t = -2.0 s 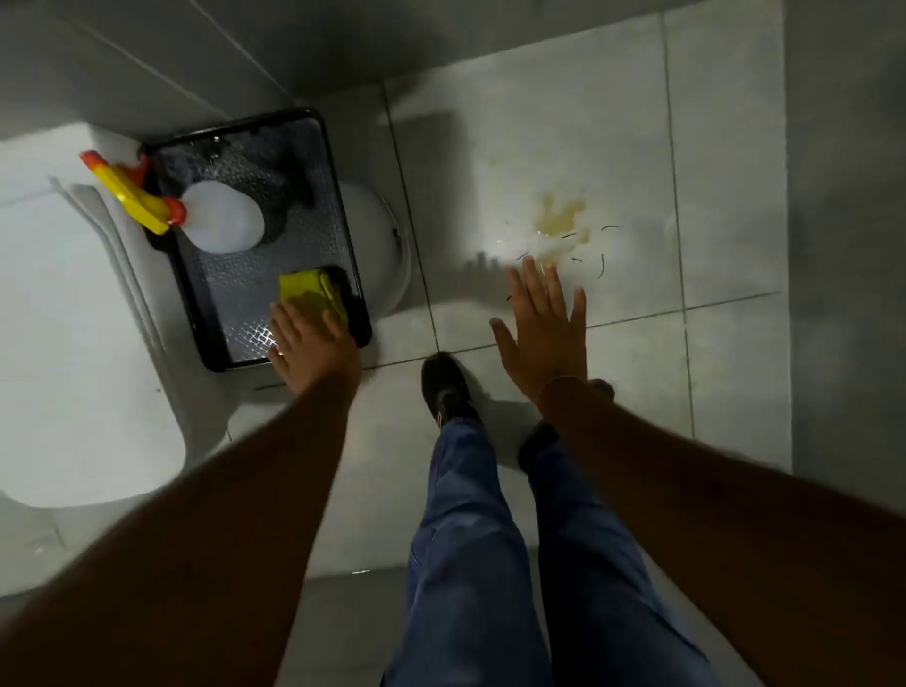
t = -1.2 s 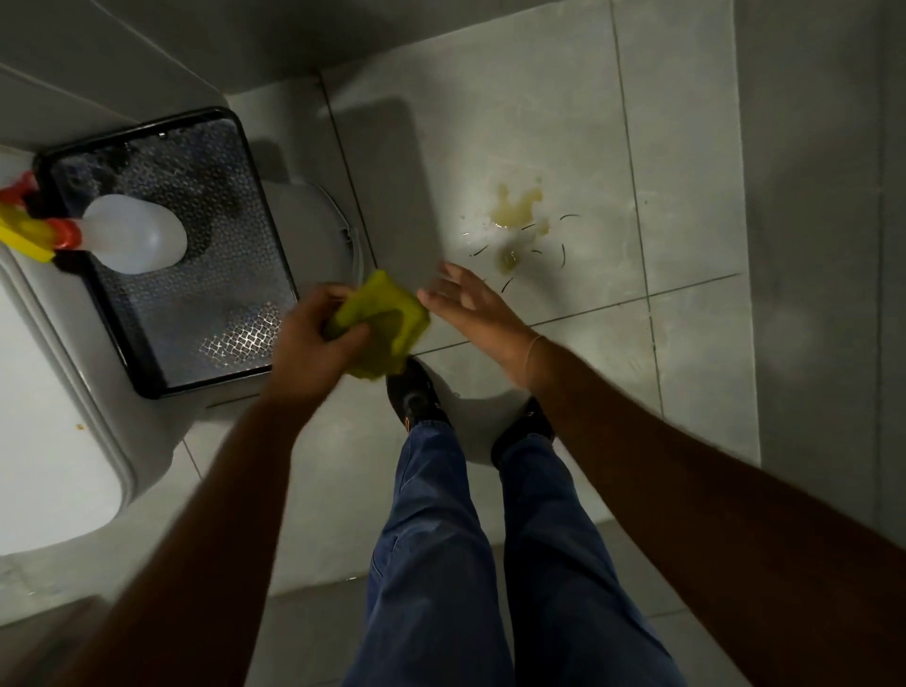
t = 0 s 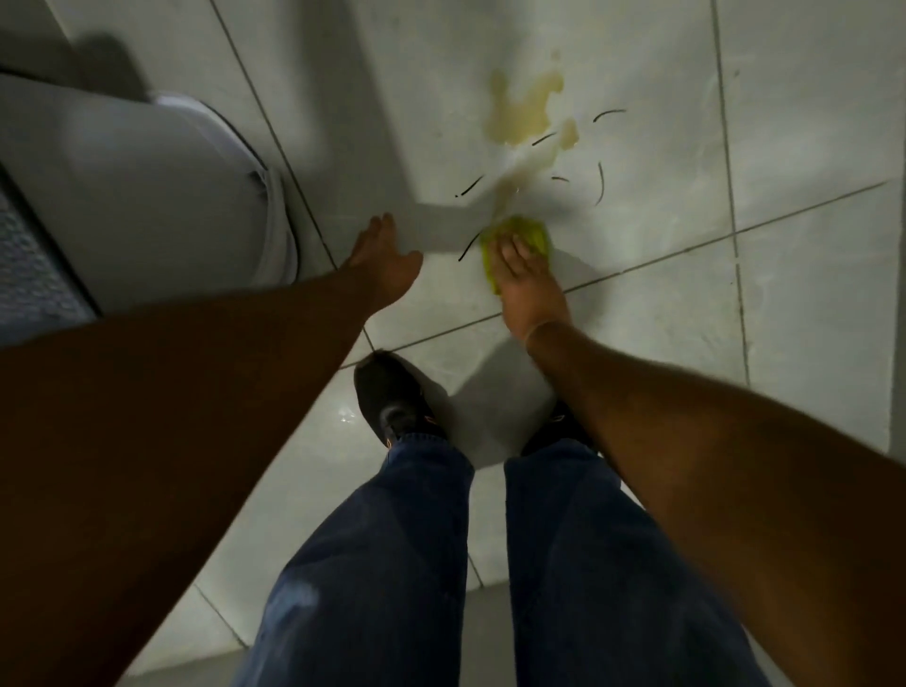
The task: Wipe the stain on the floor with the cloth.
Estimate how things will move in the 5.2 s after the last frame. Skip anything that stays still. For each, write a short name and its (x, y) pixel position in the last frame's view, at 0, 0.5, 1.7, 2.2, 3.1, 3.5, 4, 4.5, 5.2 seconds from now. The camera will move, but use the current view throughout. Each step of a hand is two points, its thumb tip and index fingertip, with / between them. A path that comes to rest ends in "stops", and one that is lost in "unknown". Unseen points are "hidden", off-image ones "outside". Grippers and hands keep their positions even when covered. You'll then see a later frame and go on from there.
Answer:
yellow cloth: (514, 251) (537, 222) (501, 219) (535, 198) (657, 173) (629, 186) (535, 184) (527, 184) (610, 168)
left hand: (415, 251)/(382, 218) (434, 253)/(415, 199) (421, 278)/(414, 204) (404, 276)/(414, 203) (412, 281)/(414, 205) stops
right hand: (516, 283)/(499, 235) (529, 259)/(521, 204) (498, 252)/(473, 211) (529, 234)/(511, 185) (644, 223)/(652, 155) (634, 230)/(619, 173) (552, 215)/(510, 178) (551, 210)/(504, 183) (634, 209)/(592, 166)

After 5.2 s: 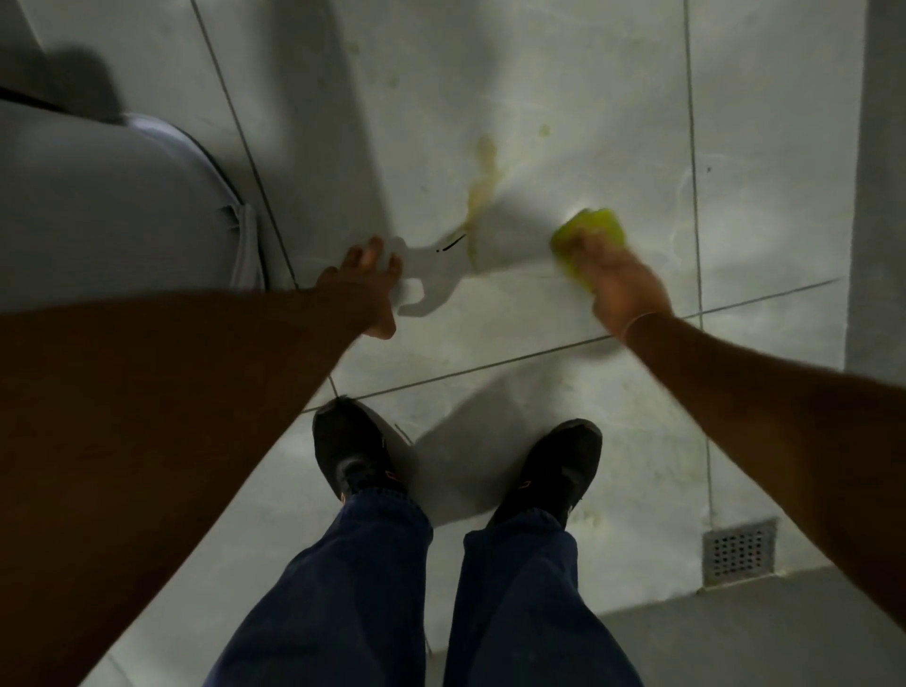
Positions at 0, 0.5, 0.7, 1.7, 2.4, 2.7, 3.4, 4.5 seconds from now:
yellow cloth: (589, 242) (552, 236) (605, 160) (480, 257) (510, 216) (447, 251) (603, 247) (453, 216)
right hand: (610, 284)/(573, 239) (571, 264)/(524, 234) (588, 185)/(591, 141) (507, 287)/(458, 260) (504, 249)/(488, 212) (443, 274)/(417, 258) (597, 299)/(589, 241) (439, 254)/(425, 209)

